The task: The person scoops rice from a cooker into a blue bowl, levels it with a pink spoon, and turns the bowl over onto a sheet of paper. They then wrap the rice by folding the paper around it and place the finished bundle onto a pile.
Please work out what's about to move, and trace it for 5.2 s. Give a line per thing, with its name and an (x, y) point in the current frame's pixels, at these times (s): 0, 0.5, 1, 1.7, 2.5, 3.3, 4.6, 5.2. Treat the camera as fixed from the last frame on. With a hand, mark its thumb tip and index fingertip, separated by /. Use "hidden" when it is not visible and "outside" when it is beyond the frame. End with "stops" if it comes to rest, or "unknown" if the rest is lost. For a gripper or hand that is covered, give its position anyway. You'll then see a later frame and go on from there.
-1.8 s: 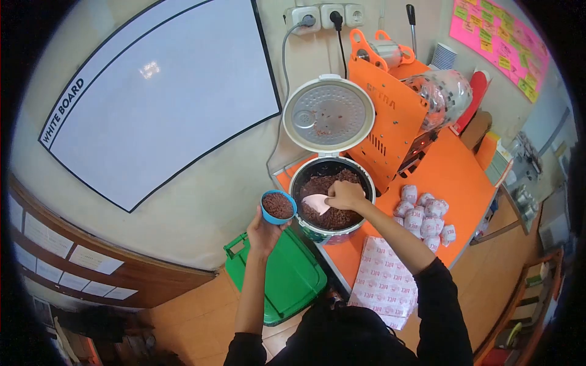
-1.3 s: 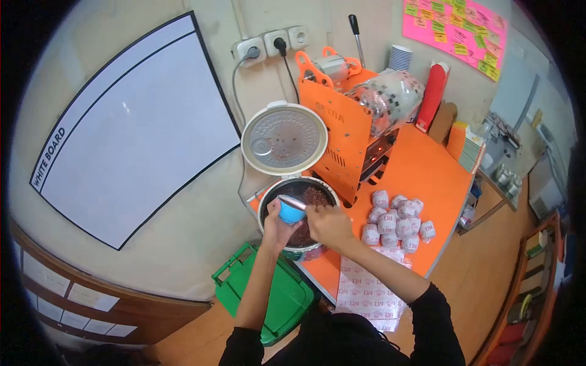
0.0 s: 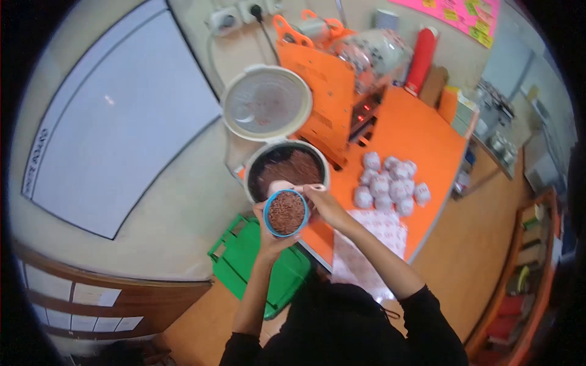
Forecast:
small blue bowl: (286, 213) (365, 247) (416, 228) stops
printed wrapping paper: (368, 250) (365, 236) (366, 245) stops
portion of red rice: (286, 212) (333, 234) (367, 248) hidden hidden hidden hidden hidden
left hand: (301, 235)/(278, 199) (353, 287)/(355, 277) (348, 283)/(349, 280) (344, 243)/(345, 246) (333, 259)/(336, 266) (359, 246)/(366, 234) (355, 242)/(359, 236) (363, 263)/(358, 246)
right hand: (308, 189)/(303, 204) (361, 252)/(372, 234) (409, 229)/(423, 220) (394, 243)/(395, 246) (366, 263)/(368, 244) (371, 264)/(370, 247) (381, 240)/(380, 231) (377, 257)/(379, 242)

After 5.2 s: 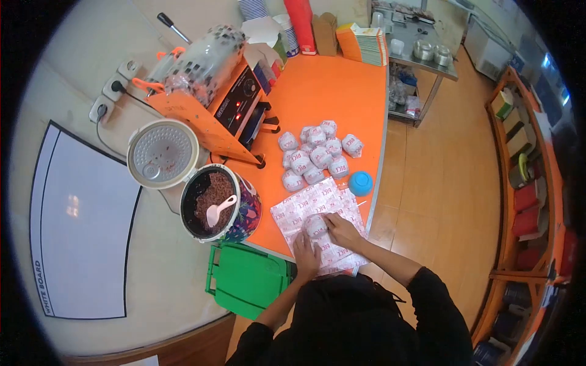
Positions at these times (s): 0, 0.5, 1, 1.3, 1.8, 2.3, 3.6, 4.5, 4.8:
small blue bowl: (361, 183) (361, 183) (361, 183) (361, 183) (361, 183) (357, 187) (226, 257) (230, 253) (226, 257)
pink rice spoon: (219, 210) (219, 210) (219, 210) (219, 210) (219, 210) (219, 210) (204, 180) (204, 192) (205, 202)
printed wrapping paper: (316, 226) (317, 219) (325, 199) (354, 176) (356, 160) (336, 148) stops
left hand: (318, 243)/(303, 229) (310, 212)/(310, 207) (329, 189)/(322, 191) (339, 175)/(336, 176) (309, 231)/(310, 229) (299, 246)/(300, 244) (236, 262)/(207, 245) stops
right hand: (330, 231)/(323, 216) (329, 222)/(315, 210) (338, 205)/(334, 204) (359, 169)/(358, 176) (353, 163)/(367, 159) (350, 184)/(365, 168) (205, 184)/(209, 179) (202, 191)/(208, 186) (209, 199)/(205, 194)

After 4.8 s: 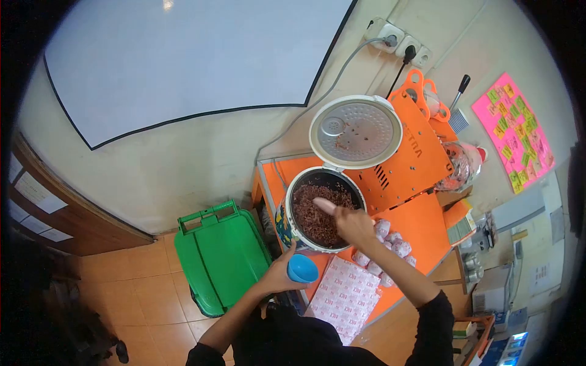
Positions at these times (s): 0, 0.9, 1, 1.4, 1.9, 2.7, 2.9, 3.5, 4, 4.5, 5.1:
small blue bowl: (302, 270) (294, 261) (294, 260) (301, 261) (291, 253) (272, 208) (318, 209) (328, 196) (314, 180) (325, 198) (331, 197)
pink rice spoon: (328, 207) (341, 204) (356, 197) (340, 204) (324, 209) (332, 215) (345, 210) (346, 204) (306, 213) (344, 195) (361, 197)
portion of red rice: hidden hidden hidden hidden hidden (318, 211) (332, 200) (324, 188) (315, 175) (328, 194) (331, 192)
left hand: (308, 286)/(289, 238) (301, 279)/(282, 230) (301, 277)/(283, 228) (307, 276)/(287, 229) (297, 271)/(285, 219) (284, 229)/(269, 193) (332, 210)/(310, 189) (329, 174)/(320, 180) (305, 165)/(304, 162) (323, 180)/(322, 177) (329, 197)/(323, 180)
right hand: (343, 215)/(345, 209) (349, 213)/(354, 215) (357, 208)/(361, 209) (341, 217)/(342, 207) (329, 210)/(336, 216) (332, 210)/(331, 217) (351, 204)/(349, 211) (360, 215)/(363, 216) (320, 212)/(323, 216) (363, 209)/(364, 213) (378, 214)/(381, 209)

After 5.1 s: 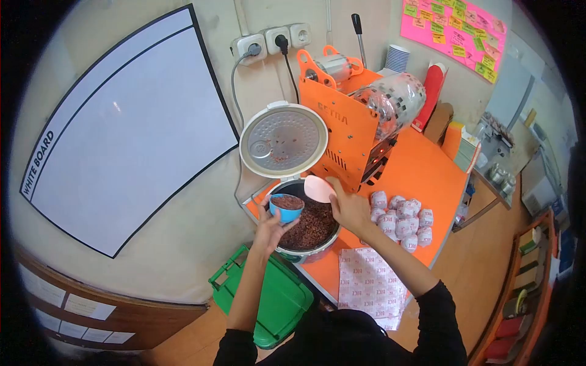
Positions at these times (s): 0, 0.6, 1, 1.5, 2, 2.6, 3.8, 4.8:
small blue bowl: (286, 208) (285, 214) (286, 215) (272, 222) (375, 279) (415, 265) (422, 258) (422, 258)
pink rice spoon: (320, 190) (296, 203) (296, 200) (304, 214) (303, 231) stops
portion of red rice: (287, 202) (286, 210) (287, 212) (273, 221) (378, 281) (370, 284) hidden hidden
left hand: (279, 210)/(274, 197) (298, 228)/(275, 206) (271, 210)/(281, 204) (267, 233)/(267, 218) (369, 302)/(361, 278) (353, 316)/(356, 315) (346, 277)/(348, 277) (343, 280)/(345, 279)
right hand: (333, 199)/(335, 193) (308, 212)/(303, 213) (307, 207)/(301, 206) (314, 214)/(317, 210) (390, 270)/(374, 271) (414, 267)/(427, 260) (398, 277)/(397, 279) (372, 298)/(371, 283)

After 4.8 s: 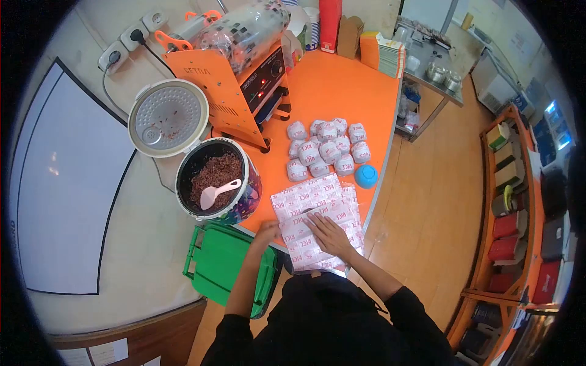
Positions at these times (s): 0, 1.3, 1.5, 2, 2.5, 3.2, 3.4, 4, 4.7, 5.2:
small blue bowl: (366, 176) (366, 176) (366, 176) (366, 176) (366, 176) (366, 176) (366, 176) (366, 176) (361, 176) (254, 242)
printed wrapping paper: (314, 222) (315, 217) (313, 218) (310, 216) (312, 221) (320, 212) (320, 207) (355, 136) (348, 132) (348, 132)
left hand: (284, 225)/(288, 223) (313, 239)/(316, 225) (302, 235)/(303, 228) (298, 215)/(299, 209) (304, 229)/(302, 220) (329, 202)/(320, 196) (320, 189)/(315, 189) (327, 171)/(323, 171) (328, 207)/(316, 190) (263, 246)/(238, 235)
right hand: (317, 235)/(308, 220) (326, 230)/(324, 221) (331, 227)/(329, 220) (324, 210)/(320, 200) (326, 229)/(325, 216) (332, 213)/(326, 198) (330, 209)/(325, 192) (352, 131)/(359, 135) (352, 177)/(364, 173) (212, 194)/(214, 184)

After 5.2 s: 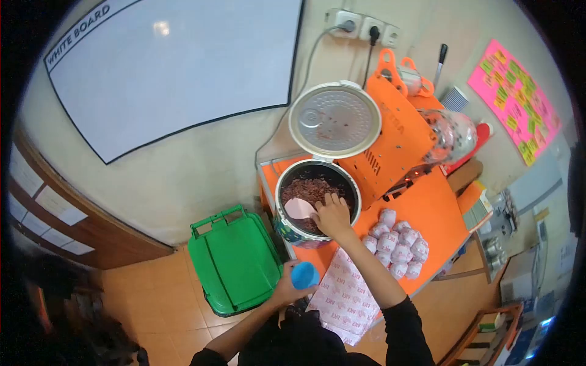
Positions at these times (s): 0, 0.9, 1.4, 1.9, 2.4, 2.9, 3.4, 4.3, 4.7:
small blue bowl: (304, 275) (296, 252) (306, 253) (300, 251) (310, 197) (309, 179) (295, 167) (285, 174) (319, 190)
pink rice spoon: (303, 210) (321, 197) (316, 207) (325, 212) (331, 193) (336, 185) (308, 196) (329, 193) (335, 189)
left hand: (316, 287)/(299, 261) (302, 269)/(280, 225) (311, 268)/(284, 224) (303, 266)/(281, 223) (314, 191)/(295, 182) (306, 163)/(302, 168) (286, 157)/(287, 154) (282, 164)/(280, 159) (315, 171)/(315, 175)
right hand: (314, 214)/(321, 208) (323, 193)/(330, 192) (317, 203)/(329, 203) (323, 211)/(329, 211) (334, 191)/(339, 200) (348, 190)/(352, 194) (318, 197)/(325, 198) (333, 190)/(338, 196) (339, 199)/(345, 206)

